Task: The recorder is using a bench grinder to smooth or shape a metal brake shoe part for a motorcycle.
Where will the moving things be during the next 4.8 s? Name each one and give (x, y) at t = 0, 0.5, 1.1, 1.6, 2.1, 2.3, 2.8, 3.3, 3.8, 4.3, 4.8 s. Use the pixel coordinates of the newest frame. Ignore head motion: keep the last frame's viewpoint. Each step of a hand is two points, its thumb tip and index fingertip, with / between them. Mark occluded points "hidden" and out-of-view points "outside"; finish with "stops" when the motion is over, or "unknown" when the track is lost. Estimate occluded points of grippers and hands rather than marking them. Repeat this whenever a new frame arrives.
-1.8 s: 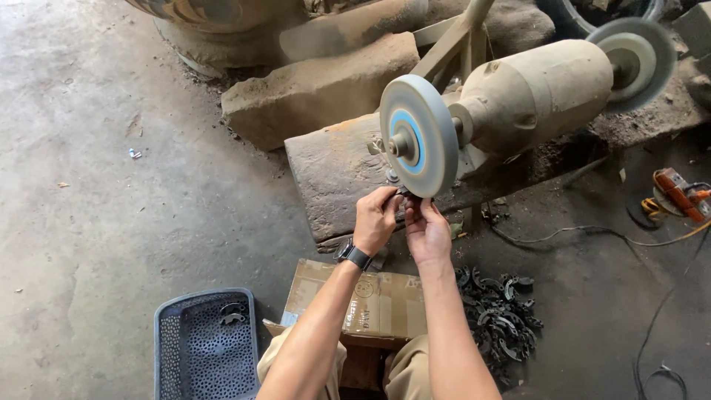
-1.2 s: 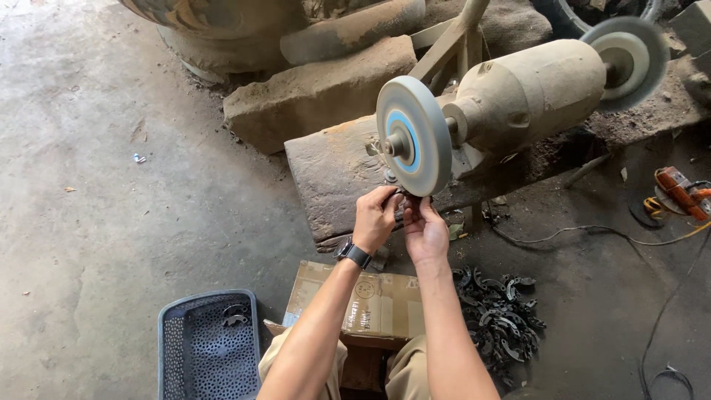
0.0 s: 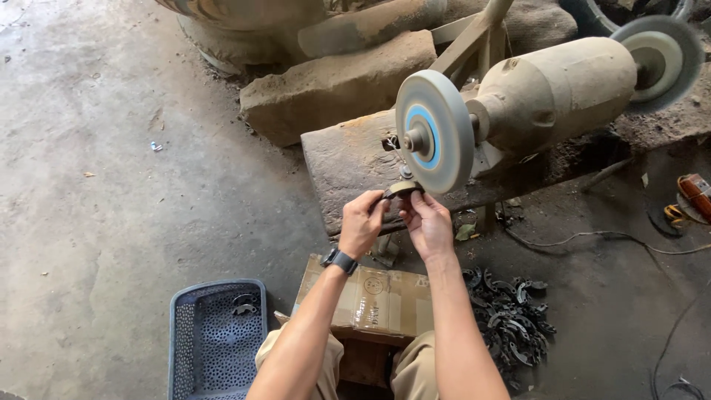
curved brake shoe with tan lining: (403, 189) (402, 193) (399, 190) (392, 193) (400, 192) (398, 192) (392, 190) (422, 197) (424, 196) (422, 193) (426, 197)
left hand: (385, 200)/(384, 193) (392, 208)/(393, 202) (388, 205)/(386, 198) (374, 209)/(373, 200) (387, 210)/(390, 206) (385, 210)/(388, 204) (373, 203)/(372, 194) (411, 199)/(410, 196) (416, 197)/(416, 193) stops
right hand: (419, 192)/(414, 188) (423, 190)/(416, 186) (416, 189)/(409, 187) (406, 194)/(398, 190) (415, 192)/(407, 191) (413, 192)/(405, 189) (408, 192)/(399, 189) (444, 198)/(437, 194) (450, 195)/(441, 191) stops

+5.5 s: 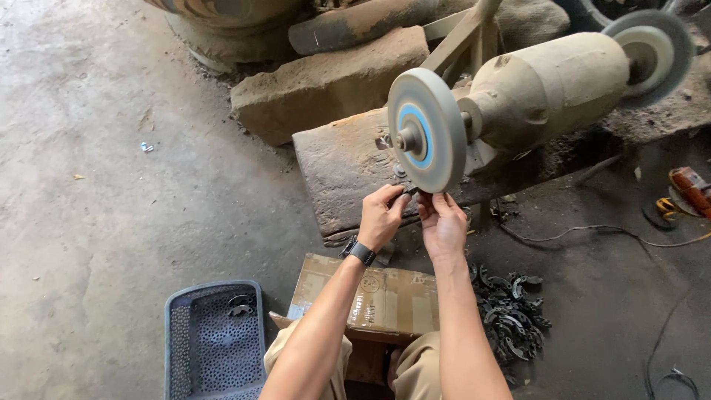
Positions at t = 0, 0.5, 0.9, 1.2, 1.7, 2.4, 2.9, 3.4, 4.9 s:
curved brake shoe with tan lining: (418, 191) (411, 194) (407, 187) (415, 190) (416, 192) (403, 192) (401, 188) (392, 193) (413, 197)
left hand: (407, 197)/(405, 191) (398, 201)/(396, 194) (390, 198)/(390, 190) (404, 196)/(402, 190) (406, 197)/(403, 189) (392, 207)/(391, 204) (387, 205)/(386, 200) (373, 205)/(375, 195) (388, 203)/(394, 193)
right hand: (440, 191)/(433, 185) (431, 197)/(422, 193) (423, 191)/(414, 187) (438, 190)/(430, 186) (438, 189)/(431, 184) (422, 190)/(416, 186) (418, 190)/(410, 187) (407, 199)/(400, 193) (426, 203)/(418, 197)

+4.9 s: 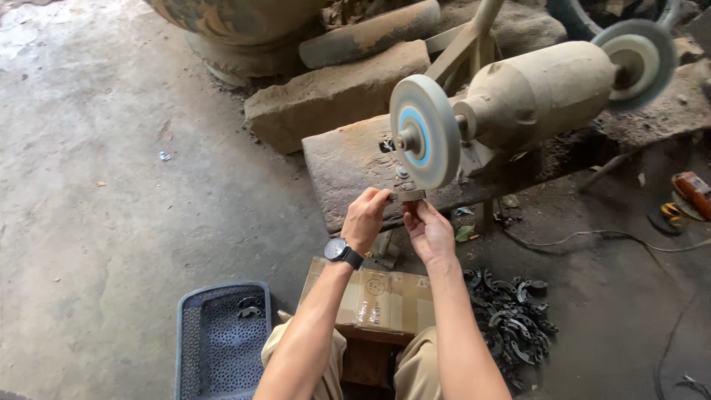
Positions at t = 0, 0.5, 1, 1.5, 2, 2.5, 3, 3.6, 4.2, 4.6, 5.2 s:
curved brake shoe with tan lining: (409, 196) (408, 196) (396, 191) (294, 256) (251, 363) (225, 377) hidden hidden hidden hidden hidden
curved brake shoe with silver face: hidden hidden hidden hidden hidden hidden hidden hidden (515, 302) (495, 275) (419, 216)
left hand: (384, 200)/(389, 191) (394, 202)/(396, 191) (378, 207)/(379, 198) (289, 295)/(292, 279) (255, 366)/(253, 370) (225, 374)/(221, 378) (255, 277)/(255, 267) (509, 307)/(507, 288) (490, 294)/(487, 277) (476, 281)/(478, 250) (405, 222)/(406, 215)
right hand: (422, 202)/(414, 196) (425, 200)/(420, 196) (414, 194)/(408, 189) (301, 252)/(293, 249) (203, 338)/(203, 324) (211, 358)/(207, 342) (282, 288)/(282, 276) (536, 308)/(537, 309) (516, 301)/(511, 307) (511, 281)/(502, 286) (435, 216)/(430, 213)

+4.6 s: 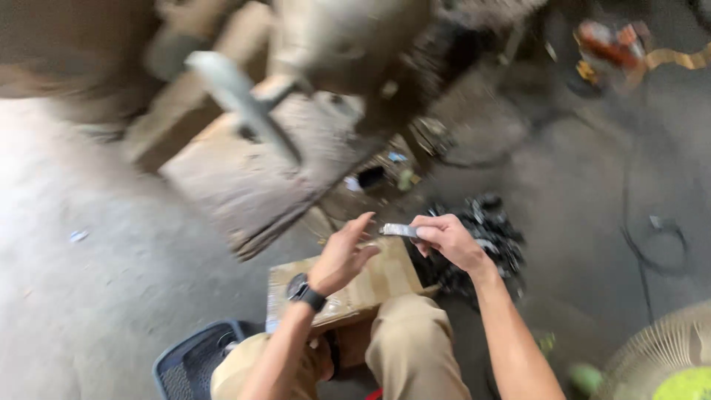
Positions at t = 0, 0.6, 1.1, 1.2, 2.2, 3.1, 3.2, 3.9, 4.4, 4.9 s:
curved brake shoe with silver face: (402, 231) (315, 203) (309, 198) (307, 198) (310, 197) (316, 190) (309, 191) (285, 199) (301, 195) (293, 195)
left hand: (377, 247)/(371, 216) (299, 216)/(298, 209) (292, 208)/(292, 201) (290, 206)/(289, 199) (292, 204)/(292, 196) (302, 200)/(302, 194) (300, 202)/(300, 196) (267, 218)/(266, 208) (292, 210)/(291, 204) (282, 210)/(280, 204)
right hand: (418, 231)/(413, 239) (335, 197)/(330, 196) (332, 194)/(325, 193) (331, 194)/(323, 192) (332, 191)/(322, 189) (338, 181)/(331, 180) (333, 183)/(325, 182) (307, 192)/(301, 192) (321, 184)/(313, 182) (316, 186)/(309, 184)

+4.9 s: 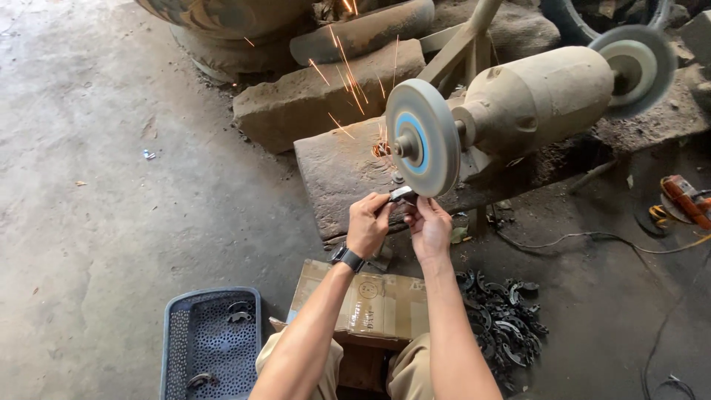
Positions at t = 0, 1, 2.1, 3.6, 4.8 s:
curved brake shoe with silver face: (403, 194) (409, 195) (418, 197) (420, 197) (410, 196)
left hand: (393, 204)/(392, 198) (395, 204)/(394, 199) (408, 200)/(407, 194) (412, 203)/(413, 199) (401, 207)/(399, 203)
right hand: (424, 195)/(417, 190) (426, 199)/(417, 195) (438, 196)/(430, 191) (443, 194)/(436, 190) (431, 192)/(424, 190)

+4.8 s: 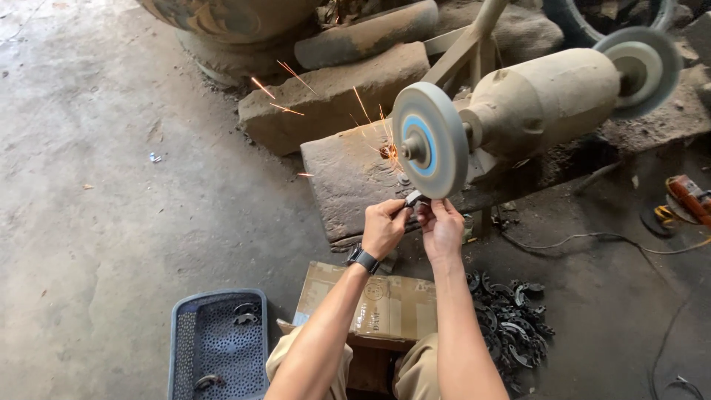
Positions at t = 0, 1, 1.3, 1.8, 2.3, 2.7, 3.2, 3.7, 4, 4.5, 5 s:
curved brake shoe with silver face: (417, 198) (407, 196) (405, 195) (405, 196) (403, 195) (402, 193) (418, 206) (429, 211) (430, 214) (407, 213) (409, 198)
left hand: (407, 209)/(405, 205) (391, 212)/(392, 205) (394, 212)/(393, 209) (392, 209)/(393, 203) (390, 207)/(391, 199) (388, 206)/(389, 198) (402, 218)/(399, 216) (415, 228)/(411, 226) (415, 232)/(411, 231) (392, 229)/(393, 221) (396, 212)/(395, 209)
right hand: (438, 195)/(430, 192) (422, 200)/(416, 197) (424, 197)/(419, 193) (421, 198)/(416, 194) (422, 198)/(416, 193) (420, 199)/(417, 193) (432, 210)/(423, 206) (445, 213)/(437, 212) (449, 215)/(442, 215) (425, 214)/(419, 210) (427, 199)/(421, 194)

